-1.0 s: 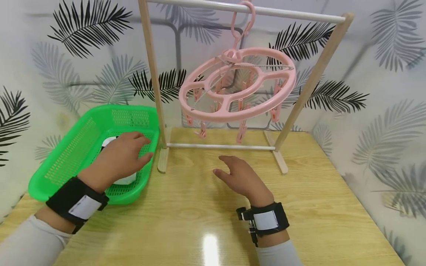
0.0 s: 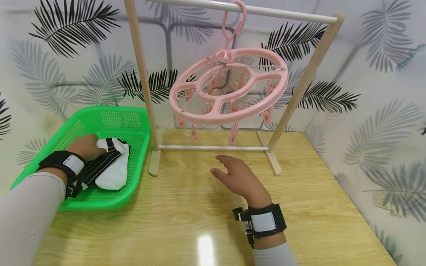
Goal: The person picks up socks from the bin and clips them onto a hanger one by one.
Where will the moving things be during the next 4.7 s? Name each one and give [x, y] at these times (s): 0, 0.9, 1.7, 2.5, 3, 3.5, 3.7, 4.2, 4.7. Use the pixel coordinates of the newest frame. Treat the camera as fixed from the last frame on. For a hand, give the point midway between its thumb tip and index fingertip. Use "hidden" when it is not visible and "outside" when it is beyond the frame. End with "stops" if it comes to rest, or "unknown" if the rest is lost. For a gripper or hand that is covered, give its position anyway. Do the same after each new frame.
black sock with white stripes: [99, 164] [102, 162] [123, 161] stops
left hand: [109, 147] [121, 137] [172, 118] [186, 115] [183, 111] [182, 108] [181, 105] [181, 109] [182, 110]
right hand: [214, 162] [239, 138] [238, 138] [240, 139] [239, 139] [237, 136] [233, 130] [228, 129] [229, 128]

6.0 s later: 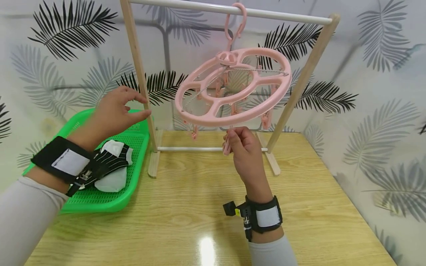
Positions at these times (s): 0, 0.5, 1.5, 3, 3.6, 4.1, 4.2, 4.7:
black sock with white stripes: [109, 163] [109, 163] [118, 155] [203, 170] [213, 170] [206, 172] [205, 172] [209, 167]
left hand: [155, 112] [136, 138] [142, 129] [203, 155] [213, 155] [209, 153] [208, 153] [203, 140]
right hand: [228, 133] [224, 136] [226, 135] [228, 135] [224, 137] [217, 139] stops

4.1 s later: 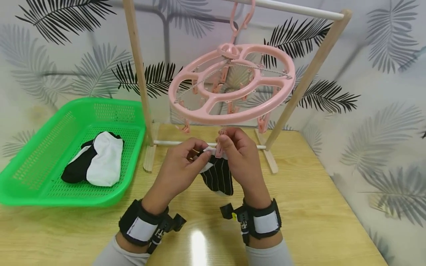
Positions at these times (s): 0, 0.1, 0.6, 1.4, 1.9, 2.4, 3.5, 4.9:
pink round clip hanger: [230, 81] [230, 81] [230, 80] [232, 80] [232, 79] [225, 80] [218, 79] [220, 78]
black sock with white stripes: [218, 173] [218, 173] [220, 167] [221, 170] [189, 145] stops
left hand: [211, 150] [210, 150] [206, 136] [234, 117] [221, 118] [208, 115] [195, 111] [185, 111]
right hand: [220, 136] [218, 136] [217, 135] [209, 136] [205, 140] [228, 137] [214, 131] [213, 128]

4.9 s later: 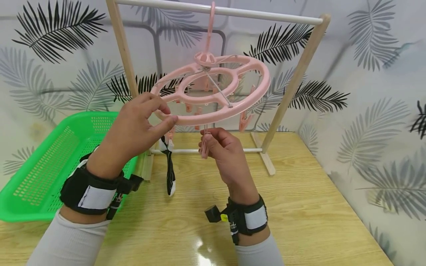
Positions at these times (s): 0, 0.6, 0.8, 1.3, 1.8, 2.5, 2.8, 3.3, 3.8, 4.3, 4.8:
white sock: [106, 170] [106, 170] [106, 170] [106, 170] [109, 170] [116, 155] [132, 144] [165, 155] [187, 173] [197, 175] [198, 174]
left hand: [176, 120] [147, 113] [131, 117] [115, 142] [116, 146] [125, 124] [136, 119] [160, 132] [186, 153] [197, 153] [201, 153]

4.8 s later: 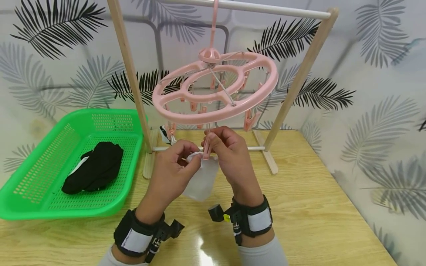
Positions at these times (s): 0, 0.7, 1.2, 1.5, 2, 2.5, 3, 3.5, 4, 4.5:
pink round clip hanger: [213, 84] [213, 84] [214, 83] [214, 84] [216, 83] [215, 84] [210, 85] [211, 86] [211, 86] [200, 82]
white sock: [202, 177] [203, 173] [203, 173] [203, 174] [201, 175] [201, 172] [184, 156] stops
left hand: [203, 152] [201, 149] [189, 142] [186, 123] [197, 114] [193, 114] [185, 110] [178, 107] [176, 107] [171, 107]
right hand: [208, 134] [205, 133] [205, 132] [206, 134] [203, 135] [199, 135] [217, 131] [241, 121] [226, 128] [219, 133]

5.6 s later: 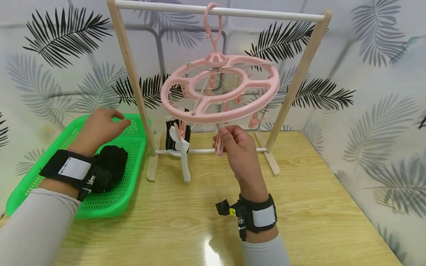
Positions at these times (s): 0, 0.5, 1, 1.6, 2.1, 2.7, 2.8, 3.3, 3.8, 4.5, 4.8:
black sock: [109, 168] [109, 168] [115, 164] [112, 164] [115, 158] [152, 146] [158, 149] [189, 162] [205, 168] stops
left hand: [135, 121] [117, 151] [116, 148] [118, 146] [121, 134] [154, 133] [161, 137] [191, 152] [205, 157] stops

